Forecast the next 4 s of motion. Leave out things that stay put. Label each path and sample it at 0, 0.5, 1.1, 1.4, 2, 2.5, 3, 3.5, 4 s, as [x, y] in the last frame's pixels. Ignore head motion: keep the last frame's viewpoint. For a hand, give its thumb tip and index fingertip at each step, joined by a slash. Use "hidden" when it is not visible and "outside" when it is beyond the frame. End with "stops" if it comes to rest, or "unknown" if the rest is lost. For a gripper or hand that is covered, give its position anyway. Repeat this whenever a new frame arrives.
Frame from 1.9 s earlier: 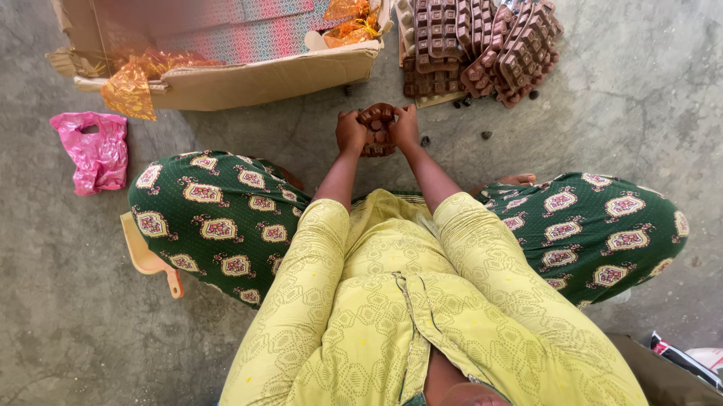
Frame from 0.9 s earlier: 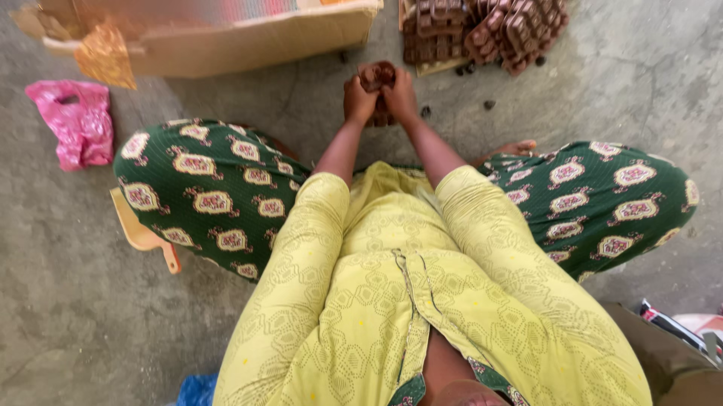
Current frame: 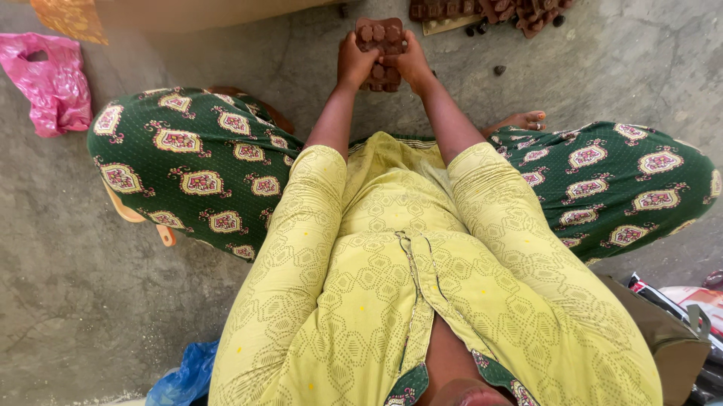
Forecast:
left hand: [379, 46]/[364, 26] [369, 58]/[367, 41] [378, 56]/[366, 40] [365, 55]/[354, 34] [381, 66]/[362, 42] [373, 64]/[368, 46] [362, 55]/[356, 33] [383, 53]/[378, 35] [371, 62]/[364, 20]
right hand: [379, 57]/[391, 30] [392, 55]/[393, 43] [400, 53]/[400, 32] [377, 54]/[393, 39] [389, 55]/[398, 28] [395, 66]/[393, 57] [388, 53]/[391, 34] [392, 51]/[405, 39] [392, 62]/[394, 32]

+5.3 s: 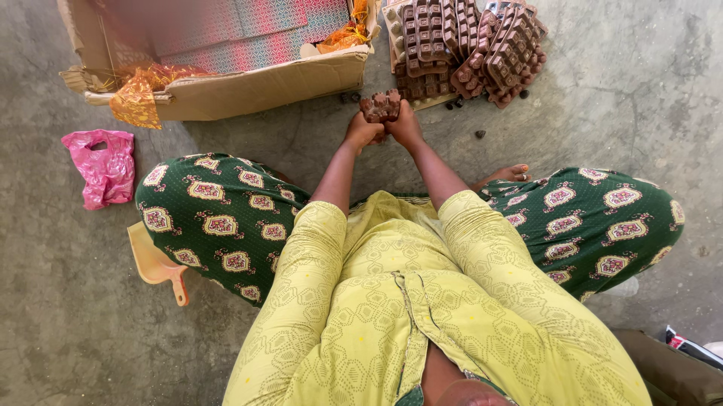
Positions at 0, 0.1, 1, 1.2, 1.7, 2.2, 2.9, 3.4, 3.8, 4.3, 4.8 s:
brown silicone mold with round cavities: [381, 111] [381, 110] [385, 114] [379, 106] [378, 104] [362, 117] [381, 123] [337, 129] [342, 129] [353, 144] [357, 146]
left hand: [385, 127]/[380, 114] [382, 128]/[376, 114] [379, 108]/[367, 105] [378, 117]/[374, 108] [366, 105]/[366, 102] [366, 114]/[352, 104] [364, 110]/[349, 107] [331, 130]/[310, 130] [357, 157]/[354, 133] [359, 133]/[330, 121] [355, 127]/[343, 123]
right hand: [382, 119]/[393, 102] [381, 120]/[396, 100] [392, 119]/[390, 103] [393, 121]/[390, 105] [391, 99]/[390, 94] [380, 120]/[394, 104] [407, 126]/[407, 125] [392, 144]/[391, 143] [408, 131]/[402, 125] [405, 130]/[401, 122] [402, 118]/[396, 113]

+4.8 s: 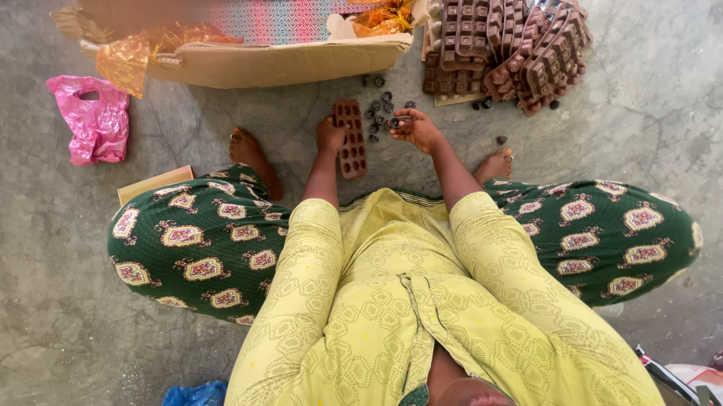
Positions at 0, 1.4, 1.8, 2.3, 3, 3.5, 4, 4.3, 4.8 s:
brown silicone mold with round cavities: [350, 138] [324, 138] stops
bunch of small dark chocolate pieces: [386, 115] [370, 124] [374, 126] [370, 132] [364, 113] [377, 124] [368, 123] [362, 114] [355, 117]
left hand: [349, 122]/[337, 116] [369, 150]/[352, 111] [365, 126]/[356, 93] [371, 119]/[365, 88] [389, 152]/[389, 127] [381, 155]/[385, 118] [391, 152]/[385, 118] [371, 140]/[382, 115] [378, 143]/[387, 125]
right hand: [400, 120]/[394, 113] [370, 134]/[376, 116] [387, 110]/[389, 88] [366, 112]/[367, 95] [381, 125]/[378, 107] [413, 116]/[407, 108] [435, 135]/[436, 140] stops

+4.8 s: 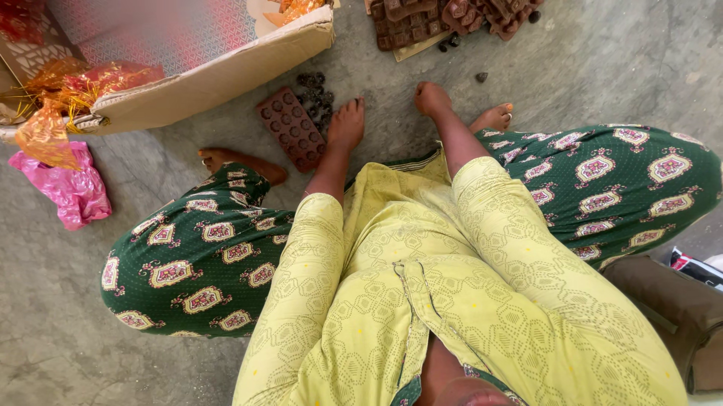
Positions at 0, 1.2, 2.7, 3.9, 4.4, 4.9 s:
brown silicone mold with square cavities: hidden outside [383, 93] [380, 99] [375, 103] [373, 96]
left hand: [354, 117]/[360, 95] [370, 106]/[368, 89] [374, 82]/[368, 71] [383, 86]/[372, 82] [379, 91]/[358, 85] [365, 93]/[357, 83]
right hand: [417, 92]/[417, 95] outside [393, 85]/[395, 78] [383, 91]/[394, 75] [391, 82]/[396, 77] [385, 94]/[390, 89]

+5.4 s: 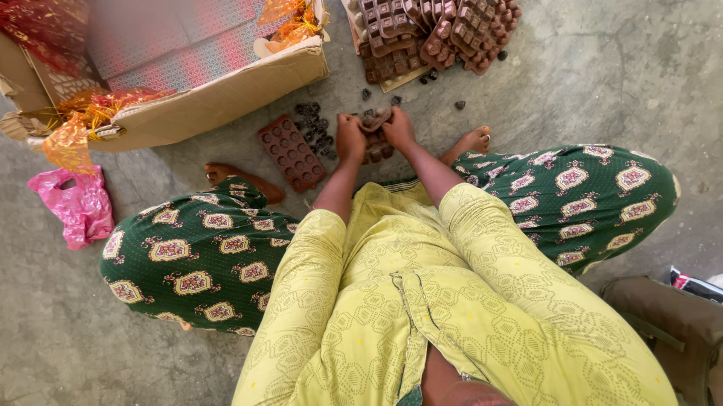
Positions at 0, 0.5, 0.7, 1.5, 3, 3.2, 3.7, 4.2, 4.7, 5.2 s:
left hand: [358, 124]/[357, 123] [373, 117]/[369, 115] [371, 115]/[362, 114] [356, 106]/[357, 110] [359, 111]/[354, 109] [369, 116]/[365, 117] [358, 106]/[359, 113] [360, 105]/[360, 109] [370, 121]/[365, 120] [363, 122]/[360, 115]
right hand: [382, 121]/[386, 113] [381, 117]/[378, 117] [380, 124]/[376, 120] [379, 108]/[374, 113] [383, 111]/[377, 112] [387, 103]/[376, 110] [379, 127]/[372, 123] [376, 129]/[372, 126] [383, 113]/[379, 110] [391, 119]/[392, 104]

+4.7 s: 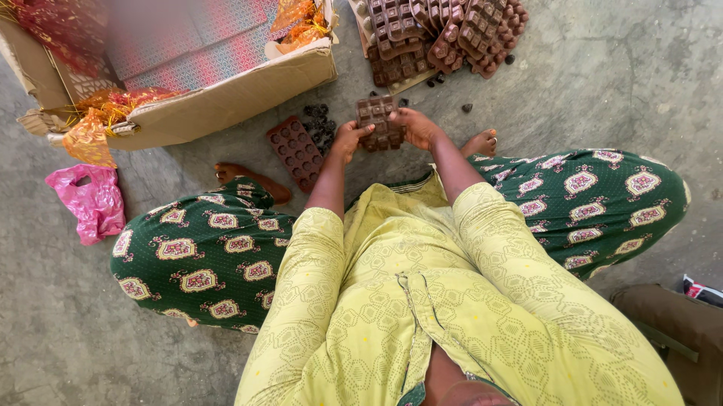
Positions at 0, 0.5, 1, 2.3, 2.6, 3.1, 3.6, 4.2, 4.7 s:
brown silicone mold with square cavities: [380, 123] [384, 122] [382, 117] [381, 116] [371, 112] [379, 118] [366, 113] [383, 106] [382, 104]
left hand: [376, 123]/[372, 123] [370, 125]/[367, 118] [372, 117]/[360, 110] [376, 123]/[370, 115] [361, 115]/[353, 112] [368, 106]/[361, 107] [362, 101]/[356, 104] [370, 115]/[373, 108] [372, 109]/[371, 92]
right hand: [390, 116]/[386, 113] [398, 122]/[399, 107] [390, 112]/[395, 104] [391, 118]/[390, 111] [382, 115]/[383, 112] [392, 106]/[388, 109] [382, 118]/[379, 119] [394, 110]/[390, 103] [388, 107]/[391, 99]

